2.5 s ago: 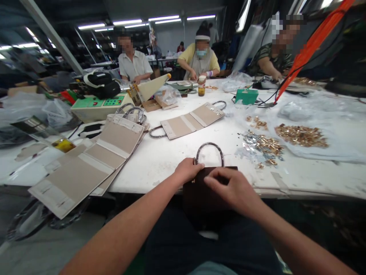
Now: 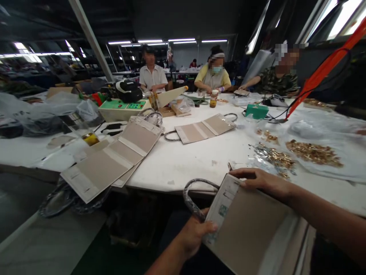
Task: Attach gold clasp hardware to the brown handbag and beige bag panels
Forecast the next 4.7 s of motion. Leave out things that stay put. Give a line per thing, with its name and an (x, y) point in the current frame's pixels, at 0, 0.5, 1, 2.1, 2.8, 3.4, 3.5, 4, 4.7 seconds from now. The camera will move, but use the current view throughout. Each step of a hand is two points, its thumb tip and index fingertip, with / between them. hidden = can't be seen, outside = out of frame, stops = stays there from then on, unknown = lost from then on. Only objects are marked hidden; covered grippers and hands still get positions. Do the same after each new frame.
beige and brown bag panel with handles: (286, 244) (262, 217) (262, 219) (255, 215) (252, 215) (264, 230) (269, 231) (271, 229) (270, 227)
small metal hand tool: hidden hidden (239, 171) (224, 181) (216, 183) hidden hidden hidden hidden
left hand: (219, 227)/(224, 214) (211, 198)/(215, 198) (217, 198)/(217, 197) (218, 195)/(219, 198) (217, 197)/(219, 197) (218, 198)/(219, 199) (218, 198)/(218, 199) (217, 192)/(218, 177) (221, 186)/(222, 174)
right hand: (241, 183)/(229, 177) (223, 173)/(218, 170) (238, 158)/(237, 167) (224, 169)/(228, 184) (215, 169)/(223, 184) (227, 174)/(230, 181) (227, 179)/(227, 180) (227, 177)/(226, 177) (228, 186)/(225, 182)

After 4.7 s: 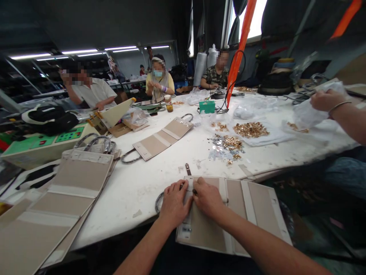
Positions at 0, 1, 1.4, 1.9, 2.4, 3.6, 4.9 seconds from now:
small metal hand tool: hidden hidden hidden hidden hidden (216, 197) (196, 168)
oblong silver backing plate: hidden hidden (217, 154) (197, 186) (190, 185) stops
left hand: (190, 197)/(189, 182) (189, 199)/(187, 182) (191, 201)/(187, 183) (193, 202)/(187, 184) (191, 201)/(185, 182) (191, 200)/(186, 182) (189, 182)/(183, 186)
right hand: (196, 193)/(194, 189) (218, 156)/(218, 154) (217, 156)/(218, 157) (197, 182)/(200, 185) (194, 183)/(198, 189) (194, 185)/(197, 189) (198, 149)/(202, 162)

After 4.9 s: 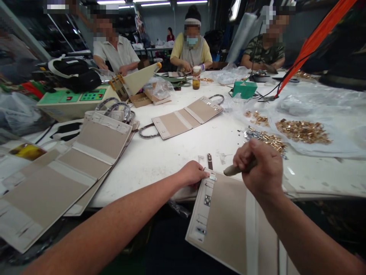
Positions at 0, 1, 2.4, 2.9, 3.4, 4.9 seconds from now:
beige and brown bag panel with handles: (264, 233) (267, 241) (189, 94) (189, 110) stops
beige and brown bag panel with handles: (80, 163) (80, 163) (64, 167) (63, 174) (131, 198) (170, 194)
small metal hand tool: (237, 168) (206, 178) (217, 102) hidden hidden hidden
left hand: (210, 174)/(202, 177) (203, 176)/(203, 181) (107, 162)/(94, 151) (107, 151)/(101, 140) (157, 227)/(171, 204) (217, 174)/(215, 173)
right hand: (249, 142)/(246, 162) (202, 154)/(211, 173) (221, 71)/(208, 95) unknown

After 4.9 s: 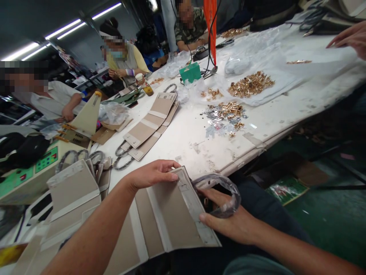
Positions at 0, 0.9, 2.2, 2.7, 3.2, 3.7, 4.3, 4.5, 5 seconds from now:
beige and brown bag panel with handles: (149, 222) (145, 237) (135, 241) (135, 242) (132, 250) (132, 250) (135, 243) (134, 245) (130, 251)
left hand: (179, 179)/(183, 175) (190, 177)/(189, 176) (192, 193)/(189, 176) stops
right hand: (202, 219)/(196, 190) (201, 185)/(199, 177) (202, 148)/(200, 146) (211, 129)/(210, 130) (193, 166)/(193, 169) (194, 176)/(193, 177) (193, 174)/(191, 175) (193, 173)/(192, 175) (192, 175)/(196, 176)

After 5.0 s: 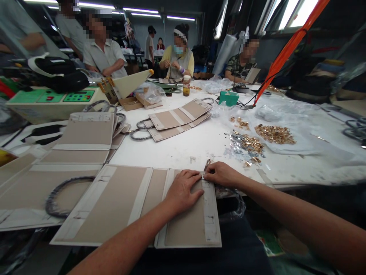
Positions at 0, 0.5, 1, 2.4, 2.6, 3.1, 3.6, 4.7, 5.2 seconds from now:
beige and brown bag panel with handles: (153, 204) (153, 204) (154, 204) (155, 196) stops
left hand: (202, 192)/(204, 177) (205, 180)/(202, 180) (204, 180)/(202, 180) (195, 194)/(203, 183) (194, 194)/(203, 183) (190, 194)/(201, 183) (193, 193)/(199, 184) (201, 198)/(204, 188) (201, 198)/(204, 188)
right hand: (205, 176)/(207, 179) (208, 182)/(207, 181) (208, 180)/(206, 178) (232, 139)/(232, 138) (234, 138)/(233, 138) (233, 141)/(229, 139) (238, 127)/(236, 128) (207, 198)/(208, 200) (208, 199)/(209, 199)

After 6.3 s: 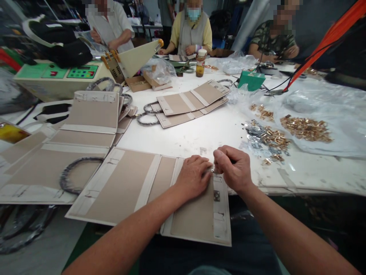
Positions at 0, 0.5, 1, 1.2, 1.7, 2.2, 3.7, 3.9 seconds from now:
small metal hand tool: (219, 167) (223, 164) (209, 168) (213, 161) (221, 172) (238, 192) (213, 200) (219, 195)
left hand: (211, 172)/(213, 167) (215, 167)/(205, 165) (214, 167)/(206, 165) (213, 166)/(206, 166) (211, 168)/(207, 159) (210, 242)/(222, 205) (210, 243)/(218, 205) (210, 242)/(218, 204)
right hand: (216, 151)/(221, 170) (226, 144)/(228, 164) (201, 144)/(211, 162) (212, 144)/(219, 164) (223, 150)/(227, 168) (246, 161)/(246, 180) (204, 175)/(217, 195) (217, 173)/(226, 194)

